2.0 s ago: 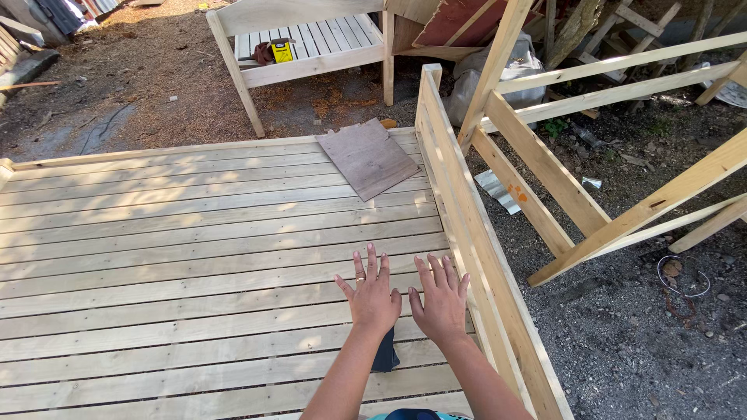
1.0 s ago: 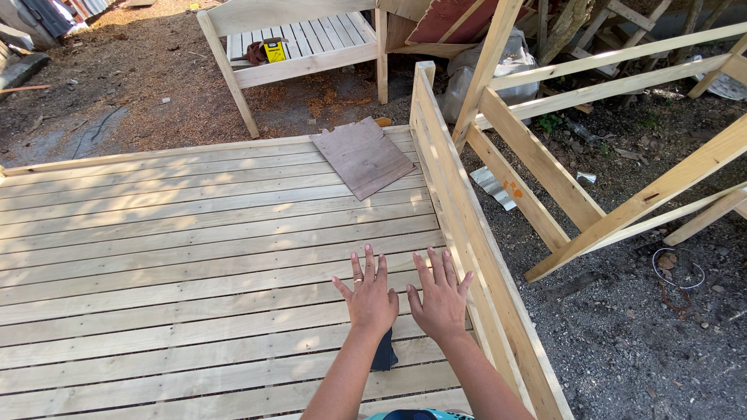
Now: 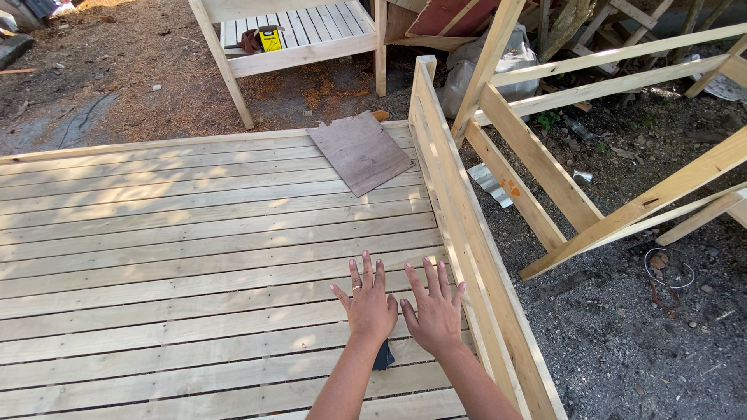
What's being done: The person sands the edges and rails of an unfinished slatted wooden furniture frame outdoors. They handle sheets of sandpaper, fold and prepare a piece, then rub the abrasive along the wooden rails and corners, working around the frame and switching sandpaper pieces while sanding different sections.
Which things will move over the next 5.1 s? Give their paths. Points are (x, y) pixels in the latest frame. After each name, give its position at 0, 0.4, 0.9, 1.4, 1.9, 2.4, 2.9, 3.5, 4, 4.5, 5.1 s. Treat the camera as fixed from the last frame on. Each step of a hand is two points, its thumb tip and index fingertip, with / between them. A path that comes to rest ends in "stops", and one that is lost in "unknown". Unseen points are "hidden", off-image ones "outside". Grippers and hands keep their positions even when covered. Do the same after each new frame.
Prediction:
small worn sandpaper scrap: hidden (388, 349) (388, 349) (389, 340) (390, 331) (457, 337) hidden hidden (505, 289) (375, 355) (366, 362)
black sandpaper sheet with tan backing: (383, 354) (383, 354) (383, 354) (383, 354) (383, 354) (383, 354) (383, 354) (383, 354) (383, 354) (383, 354) (351, 347)
left hand: (388, 300)/(377, 261) (355, 295)/(344, 258) (345, 364)/(331, 332) (347, 369)/(333, 344) (378, 324)/(361, 316) (446, 312)/(450, 313) (480, 346)/(483, 343) (508, 334)/(507, 325) (393, 318)/(390, 308) (341, 348)/(340, 338) (336, 360)/(334, 353)
right hand: (403, 302)/(406, 263) (414, 276)/(420, 242) (400, 335)/(395, 316) (384, 353)/(375, 348) (408, 337)/(407, 327) (455, 356)/(462, 328) (516, 381)/(547, 360) (489, 355)/(518, 323) (471, 307)/(487, 277) (367, 337)/(389, 328) (361, 339)/(382, 322)

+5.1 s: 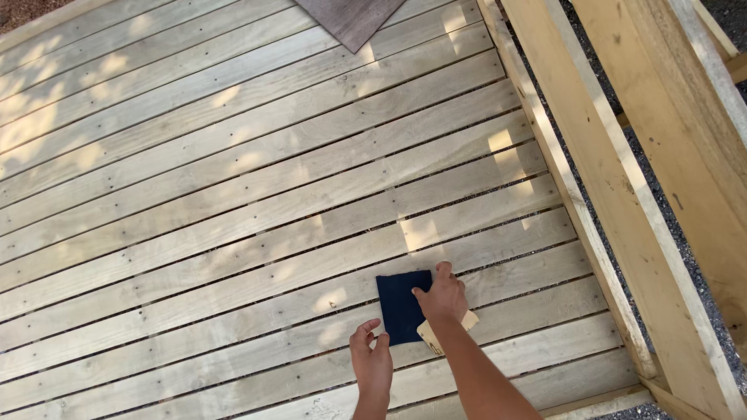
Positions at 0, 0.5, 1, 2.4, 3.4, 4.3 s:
black sandpaper sheet with tan backing: (404, 306) (422, 285) (537, 318) hidden hidden hidden
left hand: (387, 328)/(381, 315) (395, 286)/(365, 283) (468, 252)/(477, 254) outside outside outside
right hand: (414, 287)/(440, 259) (440, 283)/(442, 266) (595, 275)/(588, 242) outside unknown

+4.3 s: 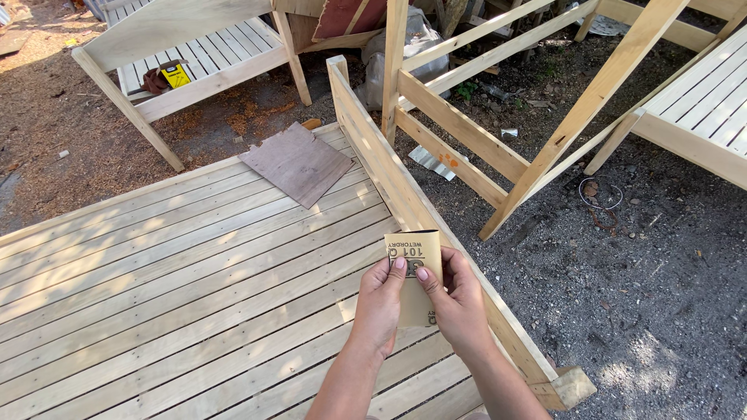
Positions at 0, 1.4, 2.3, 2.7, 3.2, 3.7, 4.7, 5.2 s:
black sandpaper sheet with tan backing: (414, 278) (414, 280) (426, 301) (423, 290) (417, 294) (412, 314) (374, 318) (312, 336)
left hand: (400, 258)/(419, 259) (395, 263)/(418, 267) (409, 264)/(405, 249) (402, 252)/(400, 252) (403, 262)/(402, 270) (412, 286)/(410, 287) (365, 302)/(359, 306) (276, 332)/(281, 336)
right hand: (421, 268)/(425, 251) (444, 262)/(430, 277) (431, 264)/(435, 271) (427, 265)/(429, 268) (424, 271)/(426, 274) (417, 285)/(418, 287) (379, 286)/(384, 293) (321, 298)/(320, 303)

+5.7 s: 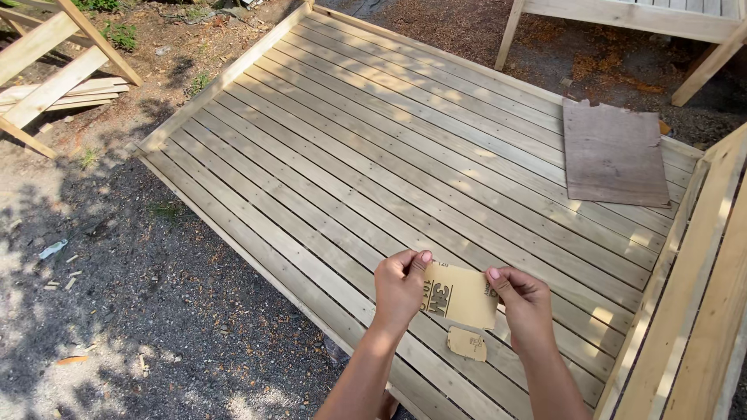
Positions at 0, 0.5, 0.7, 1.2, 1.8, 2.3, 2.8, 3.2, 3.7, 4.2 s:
black sandpaper sheet with tan backing: (459, 294) (476, 306) (476, 304) (481, 310) (514, 303) (619, 378) outside outside outside outside
left hand: (428, 251)/(427, 267) (468, 267)/(462, 280) (473, 274)/(469, 276) (478, 270)/(473, 271) (495, 257)/(496, 269) (595, 402)/(649, 324) outside/(704, 411) (649, 406)/(645, 402) (700, 404)/(707, 402) (731, 415)/(724, 410)
right hand: (493, 272)/(486, 278) (485, 281)/(483, 283) (485, 281)/(486, 282) (486, 280)/(486, 276) (556, 299)/(555, 300) (673, 387)/(672, 384) outside outside outside outside

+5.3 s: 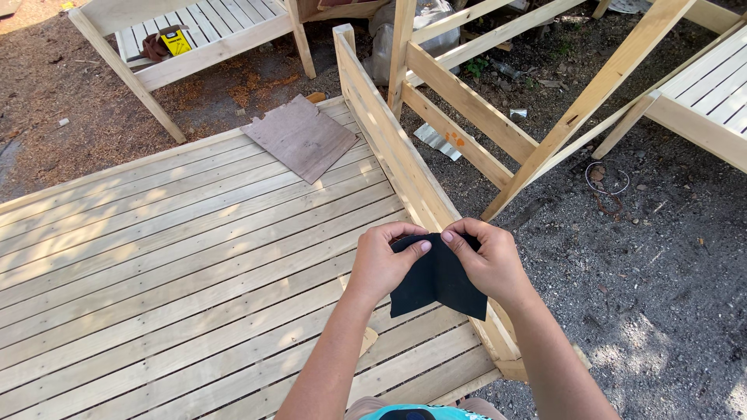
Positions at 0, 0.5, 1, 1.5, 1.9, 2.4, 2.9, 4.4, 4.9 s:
black sandpaper sheet with tan backing: (438, 273) (435, 266) (436, 253) (439, 251) (438, 249) (438, 248) (452, 226) (440, 279) (626, 317)
black sandpaper half sheet: hidden hidden hidden hidden hidden hidden (386, 230) (350, 313) (350, 313)
left hand: (429, 245)/(427, 234) (423, 229)/(420, 223) (414, 218)/(416, 225) (414, 217)/(420, 221) (412, 215)/(418, 219) (410, 215)/(416, 216) (388, 203)/(388, 203) (325, 306)/(310, 303) (453, 304)/(449, 298)
right hand: (443, 235)/(445, 236) (451, 222)/(450, 221) (460, 214)/(457, 229) (463, 208)/(456, 222) (462, 206)/(456, 222) (464, 206)/(457, 222) (459, 214)/(454, 216) (439, 264)/(444, 265) (628, 311)/(639, 326)

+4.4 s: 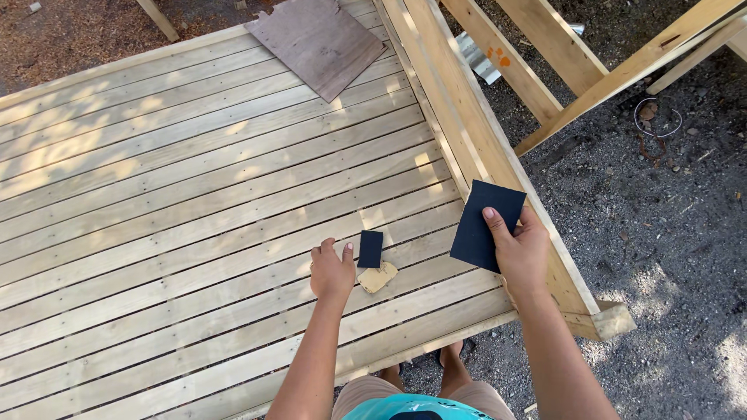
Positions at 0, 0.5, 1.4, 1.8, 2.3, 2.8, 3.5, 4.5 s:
black sandpaper sheet with tan backing: (487, 226) (692, 282) (534, 270) (534, 273) (534, 267) (534, 296) (537, 287) (561, 283)
left hand: (350, 242)/(332, 237) (491, 251)/(486, 244) (524, 236)/(530, 222) (542, 236)/(542, 223) (550, 240)/(553, 235) (543, 233)/(536, 230) stops
right hand: (489, 210)/(492, 211) (697, 276)/(704, 292) (538, 286)/(549, 259) (535, 289)/(552, 269) (530, 268)/(528, 278) (523, 321)/(559, 286) (533, 301)/(556, 293) (561, 309)/(573, 289)

